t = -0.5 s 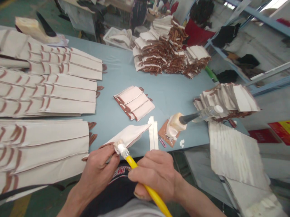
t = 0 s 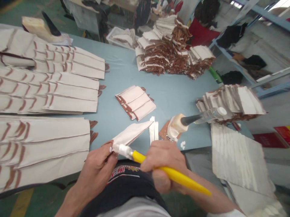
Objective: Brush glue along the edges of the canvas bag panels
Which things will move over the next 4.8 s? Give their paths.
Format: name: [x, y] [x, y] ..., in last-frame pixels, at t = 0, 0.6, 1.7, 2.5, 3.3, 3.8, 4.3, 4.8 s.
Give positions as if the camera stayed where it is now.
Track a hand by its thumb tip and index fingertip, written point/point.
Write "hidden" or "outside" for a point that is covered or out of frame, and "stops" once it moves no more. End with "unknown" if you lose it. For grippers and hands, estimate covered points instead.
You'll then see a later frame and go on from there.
yellow-handled glue brush: [145, 170] [155, 159] [156, 150] [145, 138] [138, 125] [148, 109] [142, 182] [150, 157]
bunch of cream canvas bag panels with brown lining: [122, 140] [122, 139] [120, 150] [122, 151] [119, 151] [128, 141] [118, 154] [114, 150]
left hand: [116, 149]/[116, 163] [115, 151]/[113, 167] [123, 150]/[122, 159] [117, 150]/[113, 158] [114, 146]/[117, 152] [120, 155]/[130, 155] [117, 154]/[123, 156] [111, 156]/[120, 156]

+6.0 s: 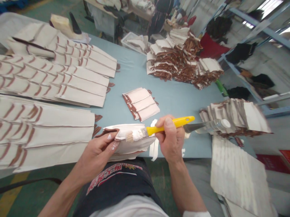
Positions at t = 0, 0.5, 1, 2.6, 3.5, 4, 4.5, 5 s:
yellow-handled glue brush: [159, 128] [153, 128] [160, 133] hidden [143, 112] [158, 107] [157, 123] [161, 146]
bunch of cream canvas bag panels with brown lining: [126, 140] [122, 136] [126, 139] [125, 136] [124, 133] [129, 128] [126, 146] [124, 133]
left hand: [122, 139]/[127, 140] [122, 136]/[127, 137] [127, 141]/[130, 130] [127, 137]/[126, 128] [126, 136]/[127, 125] [115, 135]/[119, 128] [119, 138]/[123, 145] [117, 136]/[119, 137]
right hand: [164, 117]/[152, 128] [150, 123]/[141, 129] [157, 127]/[148, 133] unknown

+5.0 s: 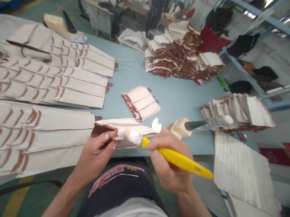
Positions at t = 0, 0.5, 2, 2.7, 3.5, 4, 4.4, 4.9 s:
yellow-handled glue brush: [163, 151] [139, 168] [151, 128] [153, 128] [146, 129] [172, 124] [141, 124] [126, 122]
bunch of cream canvas bag panels with brown lining: [125, 136] [123, 137] [130, 137] [129, 140] [125, 139] [121, 135] [115, 133] [128, 148]
left hand: [117, 139]/[120, 140] [121, 138]/[124, 146] [128, 137]/[130, 136] [126, 134]/[129, 132] [125, 133]/[128, 129] [113, 134]/[117, 135] [109, 137]/[114, 139] [110, 141]/[116, 142]
right hand: [152, 148]/[146, 152] [130, 157]/[123, 162] [146, 125]/[140, 129] [143, 124]/[139, 127] [138, 126]/[135, 130] [162, 120]/[157, 122] [135, 124]/[129, 122] [114, 134]/[111, 133]

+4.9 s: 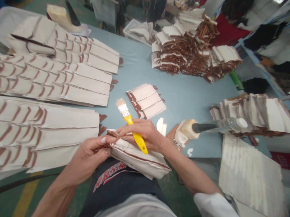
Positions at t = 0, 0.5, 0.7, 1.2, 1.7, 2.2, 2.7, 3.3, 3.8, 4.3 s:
yellow-handled glue brush: [132, 127] [141, 126] [142, 130] [131, 131] [126, 133] [129, 134] [133, 132] [133, 131] [140, 129] hidden
bunch of cream canvas bag panels with brown lining: [135, 156] [128, 144] [123, 133] [121, 136] [124, 136] [127, 135] [125, 134] [126, 135] [121, 133] [119, 129]
left hand: [116, 147]/[122, 149] [114, 144]/[123, 137] [118, 145]/[123, 134] [116, 135]/[110, 146] [118, 141]/[110, 149] [120, 144]/[118, 149] [123, 139]/[116, 145] [124, 142]/[121, 142] [123, 139]/[116, 140] [119, 139]/[115, 143]
right hand: [120, 140]/[117, 138] [126, 142]/[125, 132] [131, 141]/[128, 135] [129, 138]/[124, 140] [124, 139]/[125, 141] [128, 139]/[127, 141] [131, 136]/[129, 139] [131, 136]/[130, 138] [134, 136]/[129, 138] unknown

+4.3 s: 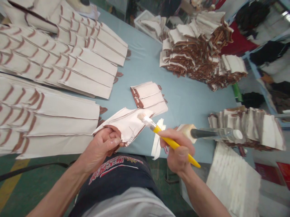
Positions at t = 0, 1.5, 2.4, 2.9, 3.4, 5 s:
yellow-handled glue brush: hidden [164, 153] [162, 147] [155, 179] [157, 163] [168, 127]
bunch of cream canvas bag panels with brown lining: [124, 126] [126, 128] [126, 130] [126, 131] [124, 131] [136, 140]
left hand: [125, 138]/[118, 140] [128, 143]/[122, 141] [133, 147]/[126, 148] [131, 141]/[124, 143] [126, 138]/[122, 139] [117, 139]/[118, 138]

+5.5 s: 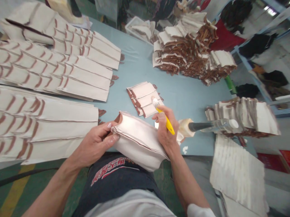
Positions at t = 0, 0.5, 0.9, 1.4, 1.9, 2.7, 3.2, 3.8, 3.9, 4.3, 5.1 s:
yellow-handled glue brush: [163, 116] [165, 138] [148, 155] [156, 136] [170, 139] [161, 124] [139, 140] [145, 133] [155, 126] [161, 128] [167, 128]
bunch of cream canvas bag panels with brown lining: [137, 142] [126, 139] [123, 140] [126, 137] [131, 138] [131, 136] [128, 136] [129, 134] [131, 133] [134, 137] [131, 136]
left hand: [121, 135]/[122, 138] [117, 133]/[121, 139] [121, 136]/[122, 146] [126, 137]/[129, 140] [127, 133]/[132, 128] [127, 136]/[129, 129] [128, 130]/[131, 128] [134, 132]/[134, 126] [134, 134]/[132, 126] [133, 136]/[134, 128] [123, 136]/[126, 132]
right hand: [161, 113]/[157, 110] [161, 139]/[151, 138] [144, 149]/[137, 154] [155, 133]/[144, 138] [164, 133]/[152, 134] [158, 122]/[148, 123] [137, 144]/[131, 143] [144, 139]/[137, 143] [151, 134]/[143, 136] [158, 129]/[148, 130] [165, 121]/[154, 126]

